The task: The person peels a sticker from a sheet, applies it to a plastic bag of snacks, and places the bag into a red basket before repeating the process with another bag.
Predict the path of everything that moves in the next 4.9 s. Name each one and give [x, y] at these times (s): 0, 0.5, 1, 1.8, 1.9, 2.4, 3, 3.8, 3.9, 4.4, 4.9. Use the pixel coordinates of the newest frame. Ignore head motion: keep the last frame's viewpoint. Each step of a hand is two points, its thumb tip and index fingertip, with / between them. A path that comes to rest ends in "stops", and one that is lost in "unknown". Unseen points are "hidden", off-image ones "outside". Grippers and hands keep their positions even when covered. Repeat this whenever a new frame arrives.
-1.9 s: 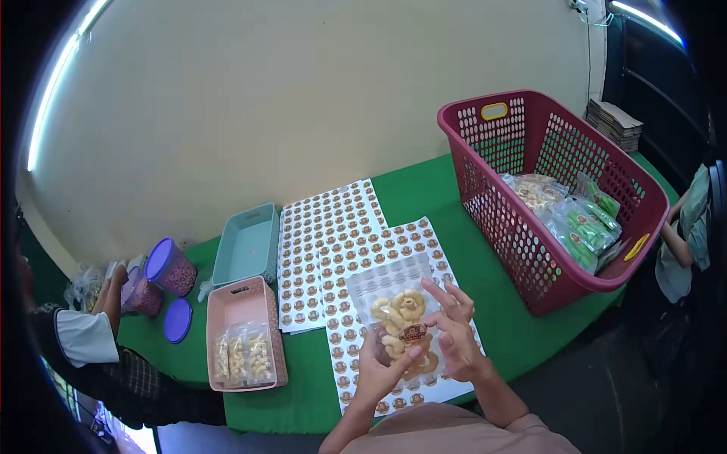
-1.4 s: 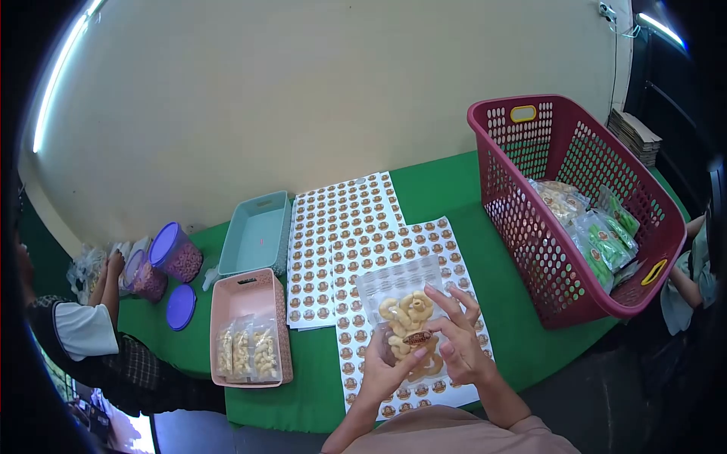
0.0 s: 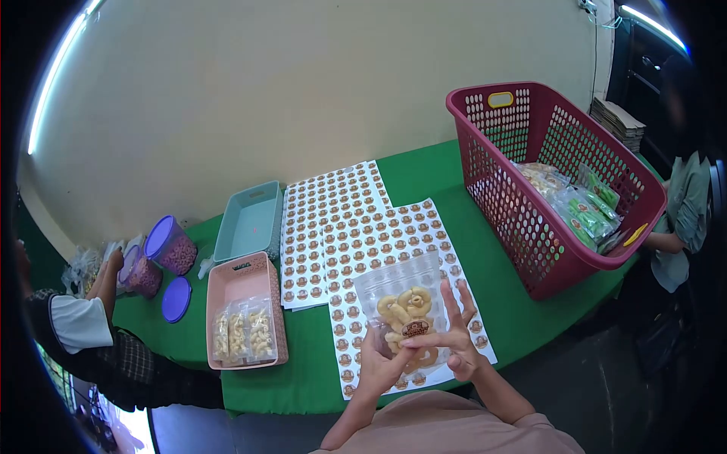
clear zip bag of yellow curled snacks: [404, 316] [429, 313] [517, 301] [506, 317] [494, 327] [413, 380] [374, 411] [382, 425] [390, 428] [388, 447] [410, 452]
round brown logo sticker: [416, 328] [442, 316] [551, 298] [534, 317] [519, 328] [427, 396] [410, 418] [390, 441] [397, 448] [397, 451] outside
left hand: [416, 339]/[396, 314] [440, 334]/[420, 313] [519, 316]/[500, 296] [493, 339]/[485, 314] [475, 349]/[472, 321] [382, 398]/[402, 372] [343, 422]/[361, 400] [358, 441]/[368, 420] [370, 442]/[377, 421] outside/[356, 442] [386, 437]/[387, 430]
right hand: [446, 361]/[409, 338] [471, 336]/[430, 321] [588, 319]/[546, 298] [565, 318]/[520, 316] [551, 330]/[505, 328] [466, 412]/[418, 399] unknown

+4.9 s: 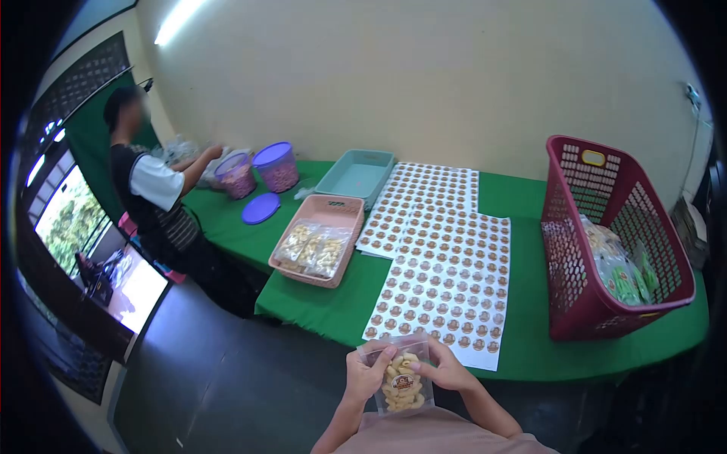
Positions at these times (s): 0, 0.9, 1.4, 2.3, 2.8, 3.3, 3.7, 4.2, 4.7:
clear zip bag of yellow curled snacks: [399, 375] [491, 380] [478, 390] [516, 450] outside [608, 451] hidden [675, 218] [663, 225]
round brown logo sticker: [401, 382] [498, 382] [480, 394] outside outside [643, 398] [673, 317] [681, 227] [668, 230]
left hand: [392, 348]/[395, 346] [495, 359]/[505, 354] [481, 362]/[482, 361] [543, 434]/[543, 436] outside [614, 445]/[616, 441] unknown
right hand: [407, 367]/[401, 345] [516, 358]/[519, 358] [512, 381]/[514, 379] [542, 444]/[546, 437] unknown

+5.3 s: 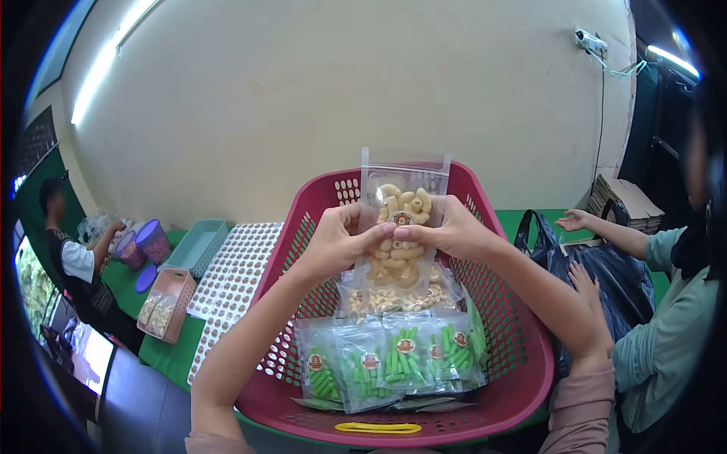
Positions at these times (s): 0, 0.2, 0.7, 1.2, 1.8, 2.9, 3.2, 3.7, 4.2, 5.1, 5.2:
clear zip bag of yellow curled snacks: [401, 221] [417, 222] [418, 267] [437, 282] [390, 302] hidden hidden hidden hidden hidden hidden
round brown logo sticker: [401, 221] [419, 222] [419, 264] [438, 276] hidden hidden hidden hidden hidden hidden hidden
left hand: [390, 223]/[385, 225] [411, 226]/[406, 227] [417, 267]/[408, 276] [424, 278]/[410, 276] [161, 400]/[161, 393] outside [133, 439]/[137, 437] [200, 397]/[206, 393] [204, 402]/[214, 395] [200, 393]/[210, 392] [194, 388]/[204, 385]
right hand: [399, 229]/[394, 217] [420, 228]/[410, 215] [448, 247]/[454, 244] [449, 242]/[456, 240] [467, 262]/[464, 258] [227, 421]/[224, 411] [227, 416]/[218, 400] [230, 417]/[220, 398] [228, 418]/[219, 398] [214, 407]/[216, 394] [209, 398]/[213, 387]

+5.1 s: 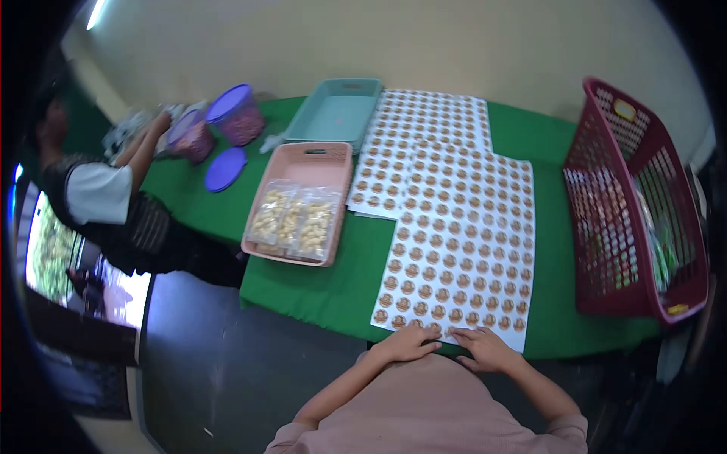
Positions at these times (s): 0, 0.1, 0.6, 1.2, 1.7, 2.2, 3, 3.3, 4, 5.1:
clear zip bag of yellow curled snacks: [271, 211] [271, 211] [271, 211] [274, 208] [270, 206] [260, 271] [338, 296] [366, 295] [384, 299] [355, 297]
round brown logo sticker: hidden hidden hidden hidden hidden hidden [436, 300] [377, 346] [376, 347] [346, 328]
white sheet of round stickers: [463, 236] [463, 236] [443, 219] [437, 231] [457, 242] stops
left hand: [437, 346]/[436, 336] [428, 341]/[431, 329] [267, 285]/[272, 277] [267, 223]/[254, 207] [268, 216]/[249, 203] [242, 301]/[252, 271] [319, 337]/[322, 301] [345, 341]/[343, 294] [354, 346]/[364, 292] [320, 334]/[324, 294]
right hand: [462, 358]/[457, 337] [461, 348]/[457, 329] [405, 294]/[401, 286] [385, 303]/[385, 299] [415, 299]/[415, 285] [417, 323]/[420, 301] [437, 310]/[443, 296] [398, 361]/[387, 364] [395, 361]/[388, 363] [333, 331]/[350, 273]

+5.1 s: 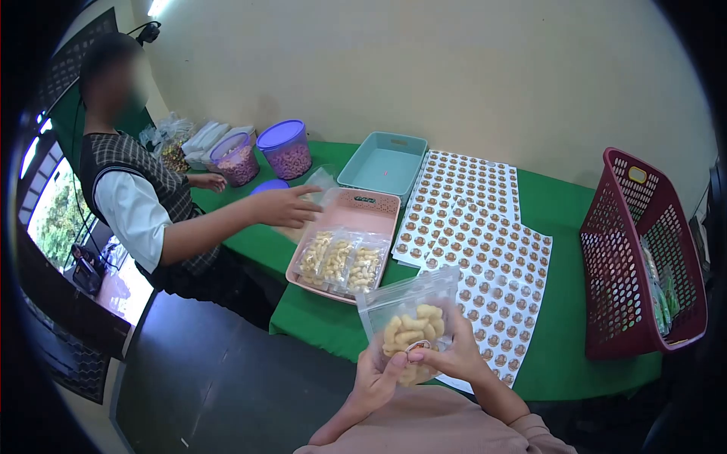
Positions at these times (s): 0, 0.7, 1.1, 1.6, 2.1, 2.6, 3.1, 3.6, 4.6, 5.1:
clear zip bag of yellow curled snacks: [412, 329] [386, 324] [398, 350] [384, 453] outside outside outside outside [607, 351] [624, 397]
round brown logo sticker: [418, 350] [382, 336] [391, 361] outside outside outside outside outside hidden hidden
left hand: [402, 352]/[400, 323] [376, 332]/[377, 322] [384, 353]/[392, 353] [364, 452]/[381, 440] outside outside outside [562, 440]/[563, 439] [601, 352]/[593, 328] [617, 396]/[617, 394]
right hand: [407, 351]/[421, 308] [383, 335]/[388, 330] [394, 364]/[393, 352] outside/[376, 448] outside outside outside [564, 453]/[562, 449] [613, 368]/[610, 359] [632, 393]/[633, 389]

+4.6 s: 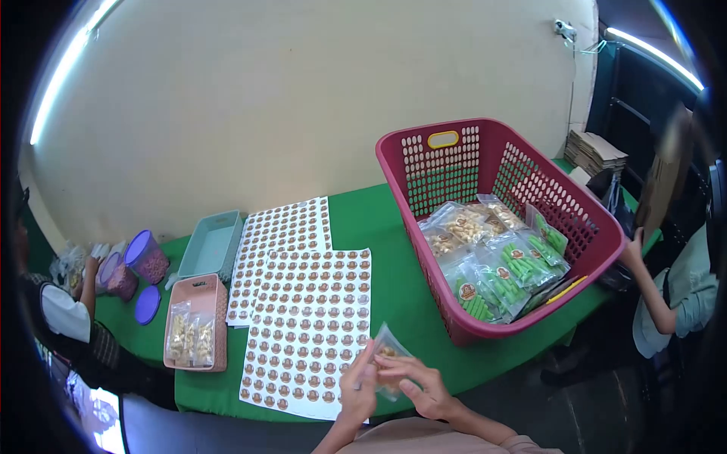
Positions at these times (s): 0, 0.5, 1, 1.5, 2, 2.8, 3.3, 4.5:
clear zip bag of yellow curled snacks: [389, 363] [442, 411] [431, 422] [461, 405] [435, 417] [523, 375] [561, 163] [484, 147]
round brown logo sticker: hidden hidden hidden hidden hidden hidden [560, 178] [487, 149]
left hand: [380, 366]/[368, 341] [434, 410]/[424, 410] [401, 429]/[381, 428] [436, 399]/[399, 349] [395, 416]/[426, 390] [487, 393]/[471, 385] [560, 184]/[530, 150] [495, 148]/[481, 136]
right hand: [397, 383]/[391, 373] [459, 403]/[460, 399] [515, 415]/[519, 404] [486, 406]/[478, 388] [450, 414]/[471, 396] [554, 384]/[563, 370] [579, 125]/[571, 141] [491, 139]/[482, 144]

